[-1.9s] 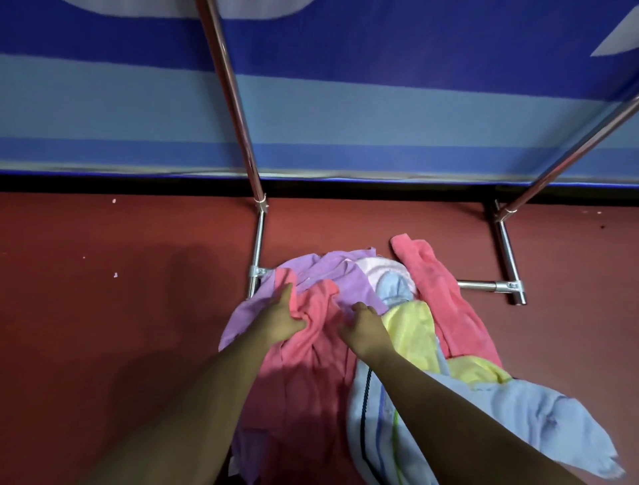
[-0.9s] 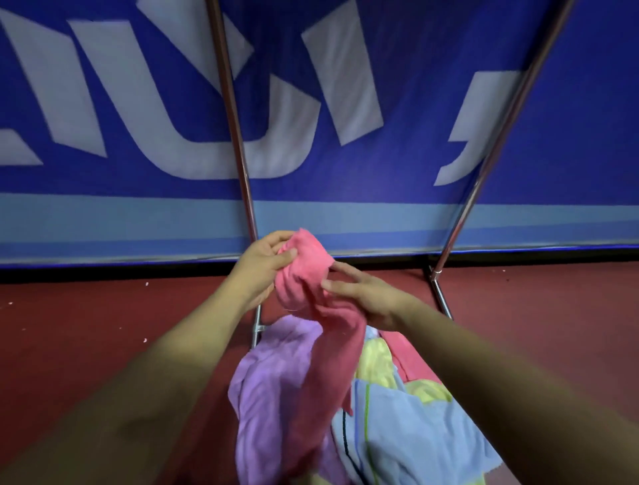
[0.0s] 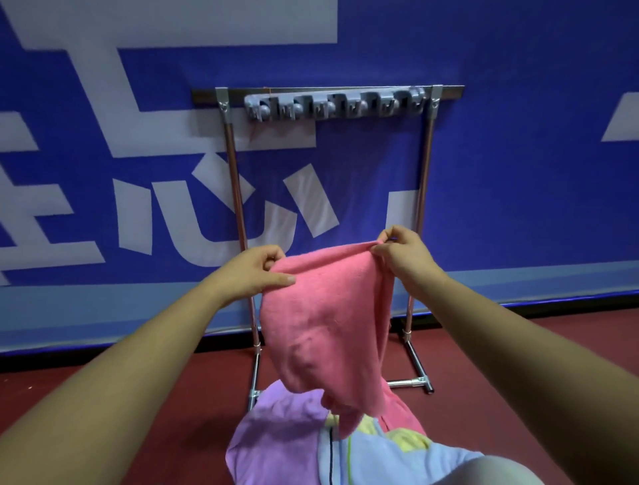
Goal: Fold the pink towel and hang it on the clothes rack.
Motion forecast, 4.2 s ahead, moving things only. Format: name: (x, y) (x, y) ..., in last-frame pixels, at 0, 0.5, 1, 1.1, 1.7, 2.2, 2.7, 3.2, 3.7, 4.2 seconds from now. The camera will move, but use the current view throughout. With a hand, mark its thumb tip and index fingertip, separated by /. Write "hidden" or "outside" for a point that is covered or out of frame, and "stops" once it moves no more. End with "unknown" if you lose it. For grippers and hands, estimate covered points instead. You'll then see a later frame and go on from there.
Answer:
pink towel: (329, 325) (299, 373) (307, 398) (310, 403) (319, 376) (317, 374) (335, 365) (327, 365) (307, 375) (315, 339)
left hand: (297, 280)/(285, 276) (295, 244)/(299, 237) (290, 256)/(292, 261) (310, 261)/(310, 264) (317, 257)/(316, 263) (263, 298)/(248, 304) (256, 279)/(259, 273) (301, 250)/(306, 252) (305, 235)/(304, 244) (268, 226)/(262, 228)
right hand: (375, 251)/(380, 245) (318, 261)/(312, 255) (332, 228)/(339, 232) (327, 235)/(331, 234) (335, 228)/(344, 232) (399, 207)/(403, 216) (406, 220)/(410, 228) (360, 227)/(351, 226) (313, 241)/(321, 249) (357, 203)/(359, 206)

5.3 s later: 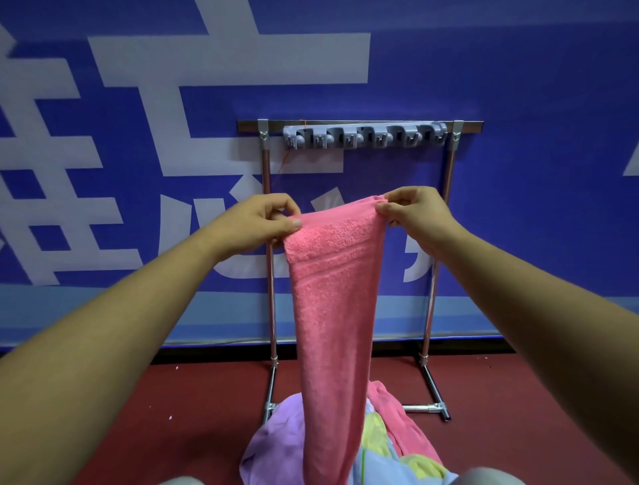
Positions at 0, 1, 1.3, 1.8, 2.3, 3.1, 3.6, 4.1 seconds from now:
pink towel: (334, 335) (337, 337) (329, 341) (330, 341) (336, 318) (334, 319) (335, 318) (328, 292)
left hand: (300, 222)/(301, 224) (336, 219)/(339, 219) (337, 210)/(332, 210) (320, 236)/(308, 240) (324, 194)/(334, 177) (334, 215)/(335, 216) (334, 316)/(333, 309) (326, 270)/(331, 258)
right hand: (378, 206)/(377, 202) (367, 212)/(374, 204) (343, 207)/(338, 210) (352, 219)/(358, 227) (358, 187)/(366, 185) (336, 222)/(336, 219) (348, 181)/(348, 184) (405, 269)/(411, 269)

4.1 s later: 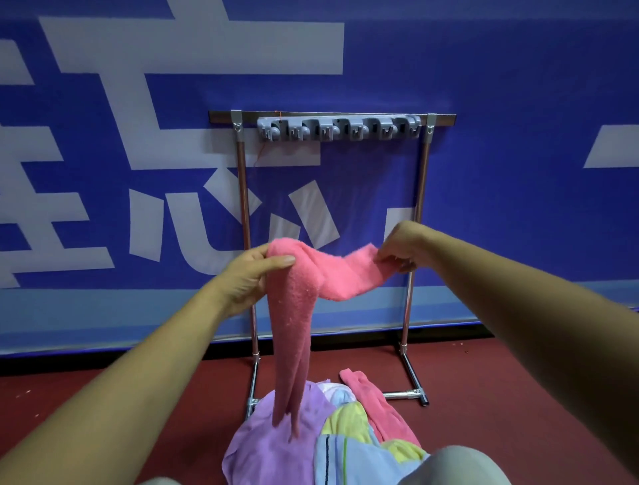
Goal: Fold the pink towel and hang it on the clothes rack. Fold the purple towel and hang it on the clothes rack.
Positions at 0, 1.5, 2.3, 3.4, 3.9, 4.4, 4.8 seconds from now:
pink towel: (305, 285) (286, 229) (236, 82) (248, 154) (253, 155) (271, 186) (271, 186)
left hand: (300, 263)/(306, 251) (280, 218)/(299, 216) (243, 141)/(242, 144) (259, 130)/(254, 129) (261, 156)/(260, 158) (262, 272)/(260, 271) (281, 379)/(279, 381)
right hand: (381, 260)/(387, 260) (305, 224)/(300, 229) (278, 147)/(282, 145) (268, 138)/(275, 148) (282, 157)/(277, 160) (308, 268)/(316, 263) (324, 368)/(331, 362)

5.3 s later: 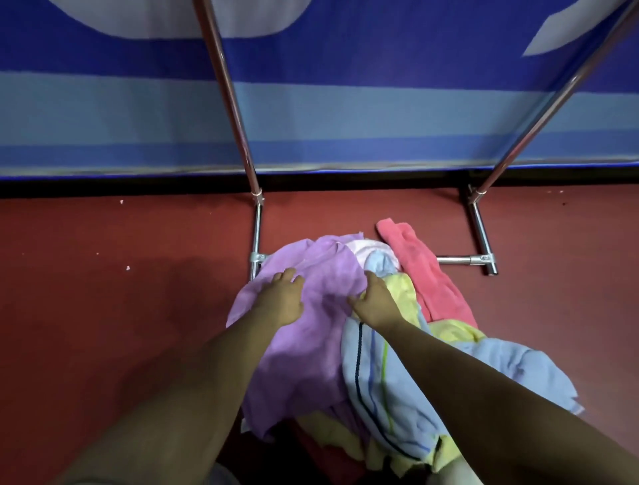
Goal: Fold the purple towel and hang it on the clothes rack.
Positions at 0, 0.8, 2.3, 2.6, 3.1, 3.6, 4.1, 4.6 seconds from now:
left hand: (298, 300)/(298, 281) (301, 306)/(297, 304) unknown
right hand: (346, 298)/(356, 291) (359, 271)/(363, 269) unknown

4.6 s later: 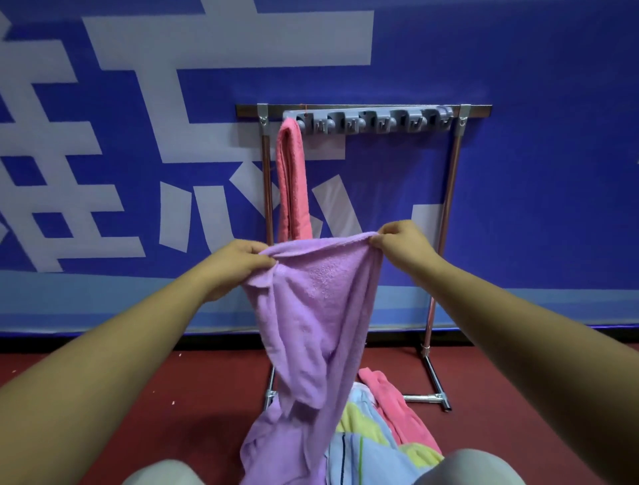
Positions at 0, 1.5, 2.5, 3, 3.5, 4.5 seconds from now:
purple towel: (315, 345) (296, 349) (319, 362) (324, 362) (319, 363) (332, 326)
left hand: (274, 265)/(278, 270) (302, 234)/(305, 249) (277, 275)/(280, 269) (304, 265)/(308, 269) (313, 251)/(320, 260) (304, 228)/(295, 236)
right hand: (377, 242)/(381, 253) (320, 242)/(314, 248) (387, 232)/(388, 234) (364, 243)/(348, 244) (323, 259)/(327, 261) (384, 212)/(393, 217)

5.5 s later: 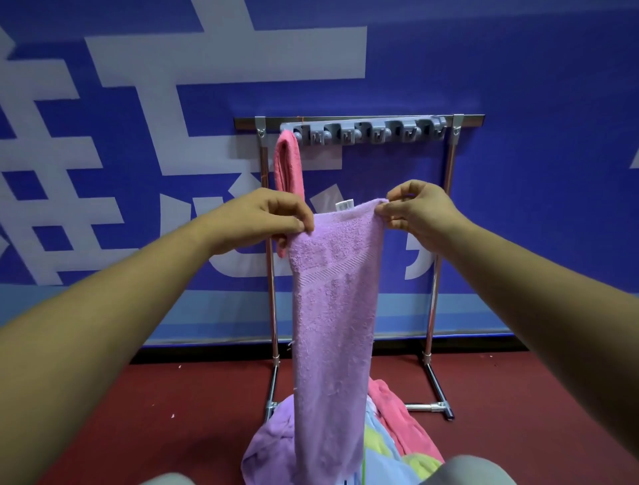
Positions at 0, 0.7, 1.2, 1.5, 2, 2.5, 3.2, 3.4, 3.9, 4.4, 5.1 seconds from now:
purple towel: (334, 340) (339, 354) (326, 344) (319, 345) (323, 347) (321, 348) (336, 322) (342, 308) (316, 302) (326, 309) (336, 280)
left hand: (302, 225)/(315, 230) (343, 237)/(353, 238) (328, 219)/(325, 216) (331, 212)/(323, 213) (310, 228)/(300, 228) (317, 220)/(316, 214) (322, 322)/(325, 309) (331, 332)/(330, 324) (299, 267)/(309, 265) (334, 252)/(347, 246) (319, 245)/(330, 242)
right hand: (377, 212)/(390, 200) (361, 220)/(365, 216) (346, 220)/(337, 219) (327, 219)/(324, 221) (343, 220)/(347, 228) (332, 215)/(325, 204) (342, 190)/(339, 191) (352, 169)/(346, 170) (405, 237)/(420, 239) (338, 230)/(324, 244) (371, 249)/(369, 257)

